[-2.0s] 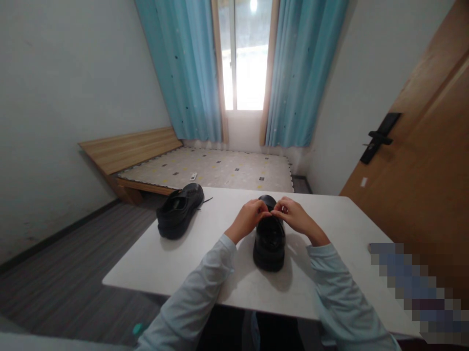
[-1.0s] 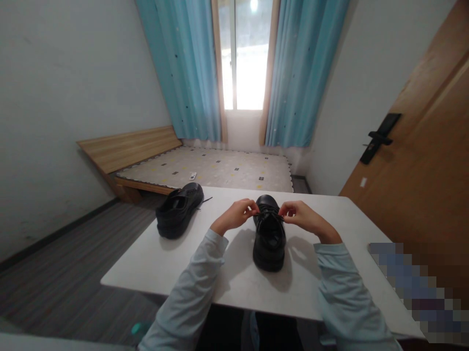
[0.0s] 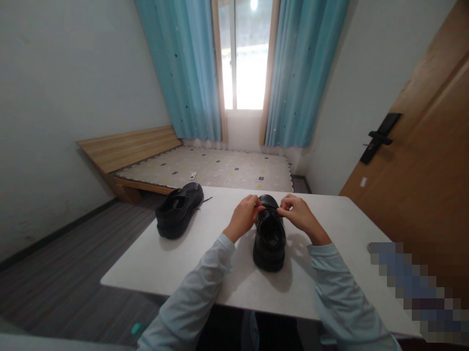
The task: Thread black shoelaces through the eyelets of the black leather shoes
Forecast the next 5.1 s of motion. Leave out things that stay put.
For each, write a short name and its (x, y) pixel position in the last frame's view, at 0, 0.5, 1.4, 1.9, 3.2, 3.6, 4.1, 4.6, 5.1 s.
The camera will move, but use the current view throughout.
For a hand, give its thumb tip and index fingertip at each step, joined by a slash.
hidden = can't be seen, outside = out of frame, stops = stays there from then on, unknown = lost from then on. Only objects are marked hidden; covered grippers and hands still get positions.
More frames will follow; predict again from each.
black shoelace: (270, 209) (269, 212) (269, 214) (269, 212) (279, 207) (282, 207) (278, 209) (272, 204) (273, 219)
left hand: (262, 207)/(261, 209) (256, 208)/(254, 210) (251, 212)/(250, 213) (256, 210)/(254, 211) (277, 217)/(275, 218) (279, 218)/(277, 217) (271, 222)/(273, 221) (271, 201)/(271, 202) (272, 215)/(271, 217)
right hand: (279, 210)/(285, 214) (283, 214)/(287, 217) (285, 218)/(290, 220) (280, 208)/(286, 213) (280, 198)/(276, 203) (282, 198)/(277, 202) (284, 203)/(276, 197) (261, 222)/(264, 194) (263, 220)/(260, 201)

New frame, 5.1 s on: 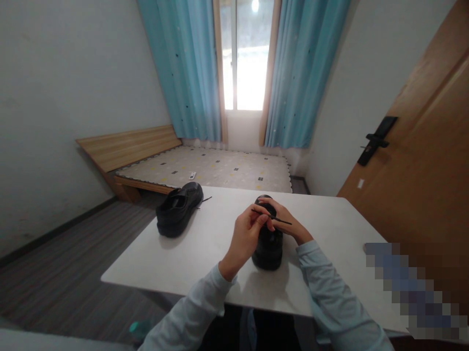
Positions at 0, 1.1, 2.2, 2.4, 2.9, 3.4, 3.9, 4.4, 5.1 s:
black shoelace: (270, 217) (275, 241) (263, 203) (263, 206) (262, 204) (260, 205) (259, 204) (264, 205) (268, 208)
left hand: (269, 214)/(268, 216) (270, 242)/(281, 248) (255, 190)/(254, 191) (255, 196)/(255, 197) (253, 195)/(253, 196) (248, 198)/(249, 199) (247, 188)/(246, 190) (265, 204)/(260, 200) (270, 214)/(268, 213)
right hand: (261, 219)/(258, 201) (258, 222)/(256, 201) (273, 207)/(270, 205) (270, 207)/(270, 206) (268, 204)/(268, 206) (267, 209)/(267, 210) (266, 209)/(264, 208) (267, 204)/(268, 205) (268, 201)/(274, 202)

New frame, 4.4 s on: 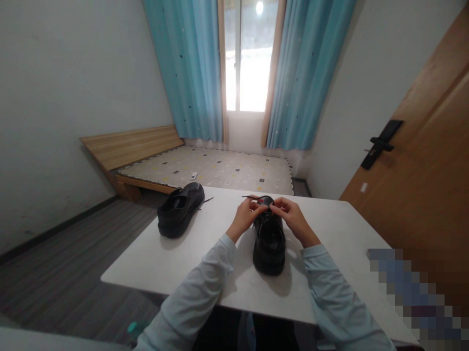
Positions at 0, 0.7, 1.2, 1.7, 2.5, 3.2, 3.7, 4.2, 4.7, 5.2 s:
black shoelace: (267, 208) (270, 211) (272, 210) (273, 211) (271, 211) (272, 211) (271, 213) (269, 218) stops
left hand: (268, 207)/(263, 203) (273, 217)/(270, 216) (270, 217)/(268, 215) (273, 216)/(270, 212) (271, 215)/(268, 209) (266, 211)/(266, 209) (265, 206)/(262, 211) (252, 212)/(248, 216) (252, 214)/(248, 218) (266, 220)/(265, 216)
right hand: (269, 207)/(271, 208) (271, 204)/(277, 205) (272, 204)/(277, 207) (274, 203)/(278, 208) (276, 201)/(278, 207) (281, 199)/(283, 204) (292, 195)/(289, 202) (289, 200)/(288, 207) (282, 202)/(284, 209) (272, 222)/(277, 221)

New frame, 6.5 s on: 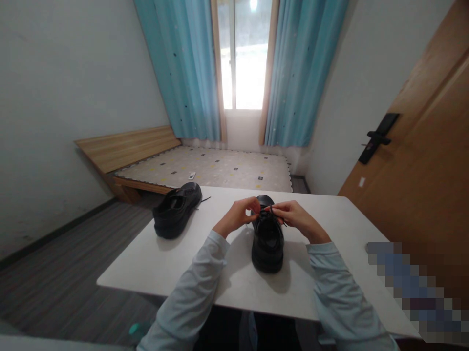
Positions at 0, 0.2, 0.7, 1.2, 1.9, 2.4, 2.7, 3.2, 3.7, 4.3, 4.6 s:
left hand: (259, 215)/(260, 212) (258, 212)/(261, 216) (259, 209)/(263, 209) (266, 208)/(265, 210) (266, 210)/(265, 213) (267, 212)/(265, 215) (267, 213)/(266, 213) (262, 209)/(261, 211) (253, 214)/(259, 213) (250, 217)/(256, 217) (261, 210)/(263, 210)
right hand: (270, 210)/(265, 214) (270, 210)/(268, 218) (269, 207)/(272, 218) (267, 211)/(263, 215) (268, 213)/(264, 210) (270, 214)/(267, 212) (271, 216)/(271, 217) (276, 214)/(278, 215) (284, 218)/(284, 220) (280, 222)/(284, 223) (276, 219)/(278, 218)

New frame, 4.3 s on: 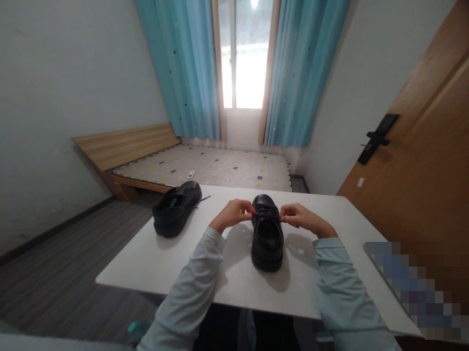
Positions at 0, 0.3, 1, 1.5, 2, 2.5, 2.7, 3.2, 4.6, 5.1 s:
black leather shoe: (267, 236) (267, 236) (267, 236) (267, 236) (267, 236) (264, 234) (265, 233) (312, 205) (339, 207) (341, 205)
black shoelace: (268, 214) (268, 213) (268, 214) (268, 214) (268, 214) (268, 214) (269, 212) (315, 189) (345, 193) (345, 191)
left hand: (250, 215)/(255, 215) (261, 208)/(263, 208) (259, 216)/(259, 213) (245, 197)/(245, 200) (244, 206)/(244, 207) (247, 213)/(249, 214) (246, 214)/(248, 215) (245, 214)/(247, 215) (244, 214)/(247, 215) (239, 214)/(240, 208)
right hand: (280, 221)/(284, 221) (276, 218)/(277, 216) (274, 218)/(278, 220) (276, 199)/(276, 200) (263, 250)/(257, 235) (264, 253)/(260, 246) (267, 246)/(263, 238) (315, 210)/(314, 201) (350, 214)/(349, 211) (348, 205)/(353, 196)

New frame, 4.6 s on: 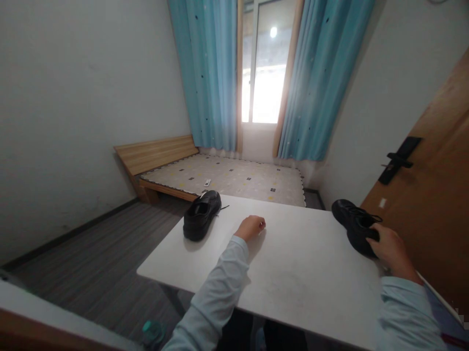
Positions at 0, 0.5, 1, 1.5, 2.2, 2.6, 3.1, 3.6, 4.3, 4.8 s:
black leather shoe: (356, 227) (358, 226) (366, 227) stops
black leather shoe: (202, 214) (202, 214) (204, 213) (213, 215) (263, 225) (285, 240) (287, 242) (288, 243) (291, 245) (294, 245)
gray insole: hidden hidden hidden hidden (238, 226) (238, 226) (238, 226) (241, 227) (264, 218) (266, 243)
left hand: (262, 226)/(265, 227) (259, 225)/(259, 220) (206, 223)/(207, 210) (217, 225)/(219, 216) (271, 241)/(275, 238) (297, 259)/(300, 258) (303, 258)/(302, 244) (241, 218)/(232, 210) (257, 205)/(254, 202) (261, 232)/(253, 225)
right hand: (368, 235)/(367, 233) (366, 227)/(371, 217) (356, 224)/(351, 220) (310, 225)/(304, 225) (293, 221)/(288, 220) (295, 218)/(295, 213) (292, 229)/(292, 219) (295, 230)/(295, 220) (300, 231)/(300, 222) (301, 231)/(301, 223)

